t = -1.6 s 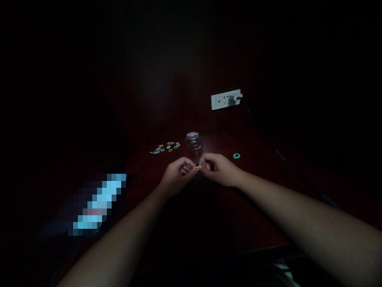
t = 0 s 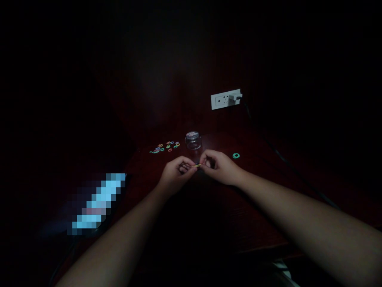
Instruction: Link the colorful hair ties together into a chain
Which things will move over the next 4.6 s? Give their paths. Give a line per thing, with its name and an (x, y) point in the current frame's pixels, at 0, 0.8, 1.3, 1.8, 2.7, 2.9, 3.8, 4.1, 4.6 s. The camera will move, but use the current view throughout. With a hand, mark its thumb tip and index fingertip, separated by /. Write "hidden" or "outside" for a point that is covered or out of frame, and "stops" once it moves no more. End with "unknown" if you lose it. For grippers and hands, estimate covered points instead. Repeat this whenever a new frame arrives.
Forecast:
yellow hair tie: (198, 166) (199, 165) (199, 166) (197, 166) (198, 166) (198, 166) (197, 168) (197, 168) (175, 158)
left hand: (197, 169)/(194, 167) (198, 170)/(195, 167) (198, 169)/(195, 167) (199, 171)/(198, 165) (198, 170)/(196, 168) (198, 170)/(196, 167) (197, 169)/(197, 167) (197, 169)/(198, 167) (176, 157)/(175, 155)
right hand: (201, 168)/(202, 167) (203, 169)/(202, 168) (203, 170)/(203, 169) (201, 169)/(202, 169) (199, 171)/(201, 171) (199, 170)/(202, 171) stops

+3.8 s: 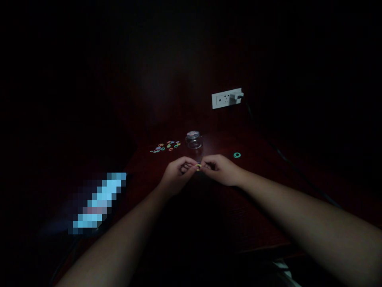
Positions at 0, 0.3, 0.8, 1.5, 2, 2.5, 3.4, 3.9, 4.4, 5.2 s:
yellow hair tie: (198, 167) (198, 168) (176, 157) (195, 166) (198, 167) stops
left hand: (198, 168)/(197, 166) (198, 168)/(199, 166) (177, 157)/(175, 155) (197, 168)/(190, 165) (199, 170)/(194, 167) (199, 173)/(200, 169) (197, 169)/(196, 169) stops
right hand: (201, 170)/(203, 174) (200, 170)/(204, 174) (201, 170)/(205, 174) (200, 168)/(198, 164) (200, 171)/(200, 173) (200, 172)/(203, 173) stops

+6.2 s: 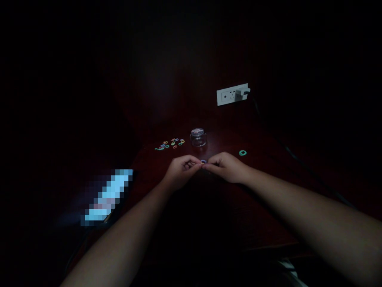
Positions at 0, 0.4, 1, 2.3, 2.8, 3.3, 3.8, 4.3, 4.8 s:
yellow hair tie: (204, 165) (205, 163) (204, 164) (204, 167) (205, 169) (200, 164) (179, 163) (179, 166) (179, 166)
left hand: (202, 166)/(201, 166) (202, 166)/(201, 165) (203, 166)/(201, 166) (205, 168)/(202, 168) (205, 169)/(204, 168) (199, 164)/(199, 163) (177, 160)/(180, 161) stops

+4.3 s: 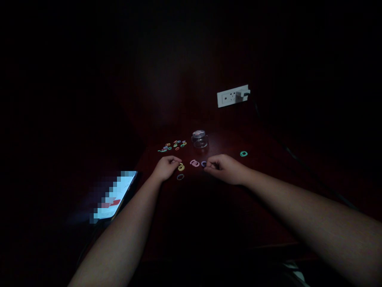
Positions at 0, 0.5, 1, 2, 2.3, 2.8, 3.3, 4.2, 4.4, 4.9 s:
yellow hair tie: (181, 167) (181, 167) (182, 167) (201, 164) stops
left hand: (179, 163)/(182, 163) (180, 162)/(182, 161) (182, 166)/(184, 164) (203, 170)/(202, 162) (204, 170)/(204, 162) (203, 169)/(201, 164) (203, 170)/(200, 170) (206, 173)/(205, 169) (206, 171)/(203, 169) (204, 169)/(201, 167)
right hand: (205, 170)/(212, 174) (205, 170)/(211, 174) (205, 170)/(211, 174) (203, 172)/(206, 173) (204, 168)/(204, 167) (205, 169)/(206, 169) (207, 170)/(208, 171) (208, 169)/(209, 168) (208, 168)/(209, 167) (207, 168)/(206, 167)

